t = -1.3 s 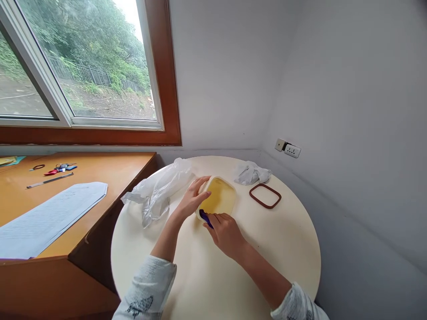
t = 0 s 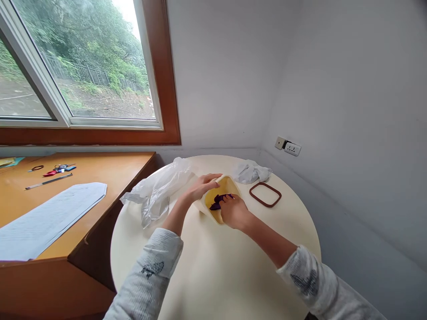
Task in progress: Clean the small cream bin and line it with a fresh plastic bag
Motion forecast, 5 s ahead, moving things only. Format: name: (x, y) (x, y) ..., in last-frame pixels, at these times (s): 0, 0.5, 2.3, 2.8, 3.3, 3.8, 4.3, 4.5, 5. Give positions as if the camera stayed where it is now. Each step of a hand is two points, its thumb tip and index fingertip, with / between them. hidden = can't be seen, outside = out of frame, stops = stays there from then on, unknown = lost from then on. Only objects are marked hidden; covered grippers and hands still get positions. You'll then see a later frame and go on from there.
small cream bin: (219, 198) (216, 195) (207, 185) (204, 187) (200, 189) (197, 199) (198, 202) (200, 202) (204, 203)
purple cloth: (219, 202) (219, 213) (192, 197) (190, 210) (200, 207) (243, 189) (239, 203) (239, 201) (236, 201)
left hand: (220, 184)/(225, 176) (215, 181)/(222, 174) (196, 169)/(204, 168) unknown
right hand: (223, 212)/(221, 207) (224, 221)/(217, 219) (204, 206)/(193, 201) (202, 203)/(198, 209) (212, 202)/(208, 206) (251, 187)/(247, 185) (243, 198)/(243, 196) (243, 197)/(243, 195) (237, 199)/(236, 195)

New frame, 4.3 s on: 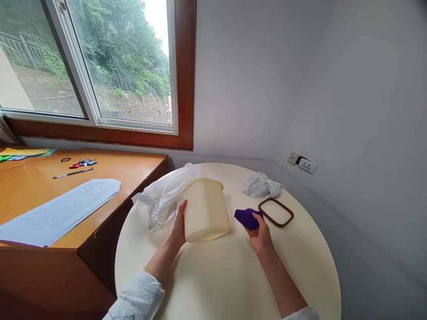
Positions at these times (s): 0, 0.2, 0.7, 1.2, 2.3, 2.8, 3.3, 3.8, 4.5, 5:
small cream bin: (206, 211) (208, 211) (212, 213) (213, 210) (224, 192) (224, 190) (224, 186) stops
purple cloth: (248, 218) (248, 215) (245, 215) (243, 216) (245, 216) (294, 210) (264, 212) (246, 221) (229, 231) (218, 209)
brown bin rim ring: (276, 212) (276, 212) (276, 212) (276, 212) (276, 212) (276, 212) (277, 213) (252, 217) (224, 230) (225, 234)
left hand: (188, 200)/(202, 203) (191, 201)/(204, 205) (196, 203)/(209, 208) (198, 201)/(204, 200) (217, 208)/(209, 201) (227, 215)/(227, 209) (225, 216)/(225, 208) (222, 208)/(224, 206) (217, 216)/(223, 211) (211, 208)/(223, 212)
right hand: (253, 213)/(252, 210) (252, 212)/(252, 209) (247, 214)/(246, 208) (243, 214)/(239, 212) (247, 211)/(243, 210) (291, 209)/(290, 208) (265, 220)/(262, 215) (245, 229)/(245, 225) (231, 228)/(231, 225) (220, 216)/(215, 209)

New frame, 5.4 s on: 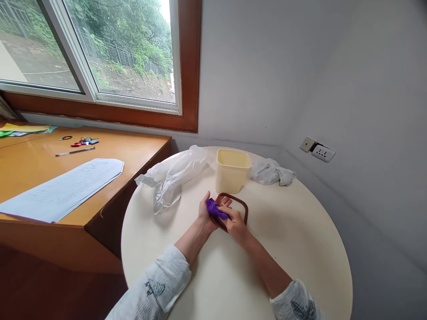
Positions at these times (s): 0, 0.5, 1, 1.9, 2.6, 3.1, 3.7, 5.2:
purple cloth: (215, 209) (221, 229) (219, 229) (228, 237) (228, 239) (231, 230) (229, 229) (229, 237)
brown bin rim ring: (231, 212) (229, 209) (229, 209) (222, 209) (224, 213) (235, 208) (230, 205) (221, 207)
left hand: (211, 192)/(223, 195) (222, 195)/(224, 193) (222, 195)/(224, 192) (213, 194)/(217, 192) (212, 194)/(214, 196) (221, 199)/(227, 195) (216, 193)/(220, 193) (212, 193)/(214, 194)
right hand: (218, 213)/(210, 212) (234, 208)/(218, 211) (216, 222)/(215, 214) (231, 230)/(224, 226) (229, 228)/(224, 228) (231, 222)/(228, 221) (232, 222)/(228, 219) (230, 228)/(224, 226)

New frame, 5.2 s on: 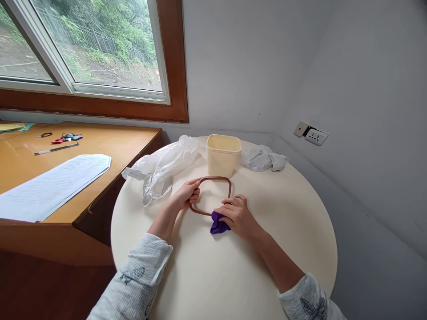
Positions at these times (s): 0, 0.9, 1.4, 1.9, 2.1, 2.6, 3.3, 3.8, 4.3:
purple cloth: (220, 223) (232, 209) (242, 201) (254, 200) (247, 197) (260, 193) (274, 190) (277, 193) (282, 200)
brown bin rim ring: (211, 196) (209, 207) (209, 208) (210, 206) (218, 208) (236, 198) (245, 196) stops
left hand: (202, 182)/(204, 184) (206, 186)/(210, 187) (206, 186)/(204, 190) (206, 184)/(201, 189) (211, 185)/(213, 187) (215, 186)/(222, 183) (217, 189)/(223, 186) (216, 189)/(223, 187) (217, 193)/(211, 200)
right hand: (221, 215)/(215, 213) (236, 203)/(226, 203) (247, 196)/(245, 192) (258, 186)/(251, 184) (238, 195)/(241, 192) (252, 189)/(257, 198) (271, 186)/(268, 191) (274, 186)/(279, 177) (249, 195)/(244, 192)

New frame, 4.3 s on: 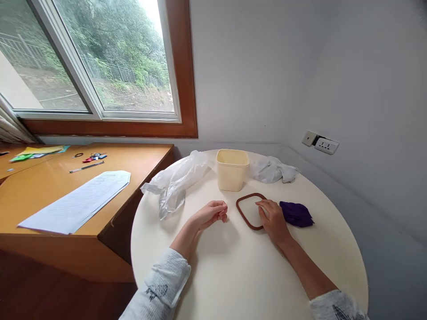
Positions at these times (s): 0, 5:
left hand: (229, 206)/(223, 213) (171, 191)/(175, 170)

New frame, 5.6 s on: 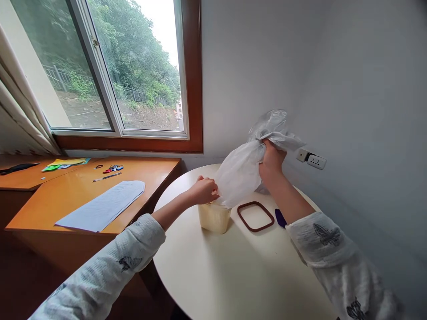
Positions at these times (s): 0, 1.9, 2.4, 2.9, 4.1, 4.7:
large translucent white plastic bag: (248, 164) (221, 165) (217, 183) (221, 166) (215, 217) (214, 209)
left hand: (218, 196)/(213, 198) (217, 178)/(215, 172) (214, 191)/(208, 179) (215, 179)/(216, 165) (161, 217)/(168, 192) (188, 198)/(195, 196)
right hand: (263, 137)/(273, 135) (222, 161)/(223, 154) (213, 180)/(217, 178) (224, 158)/(226, 155) (270, 191)/(264, 188) (249, 196)/(245, 194)

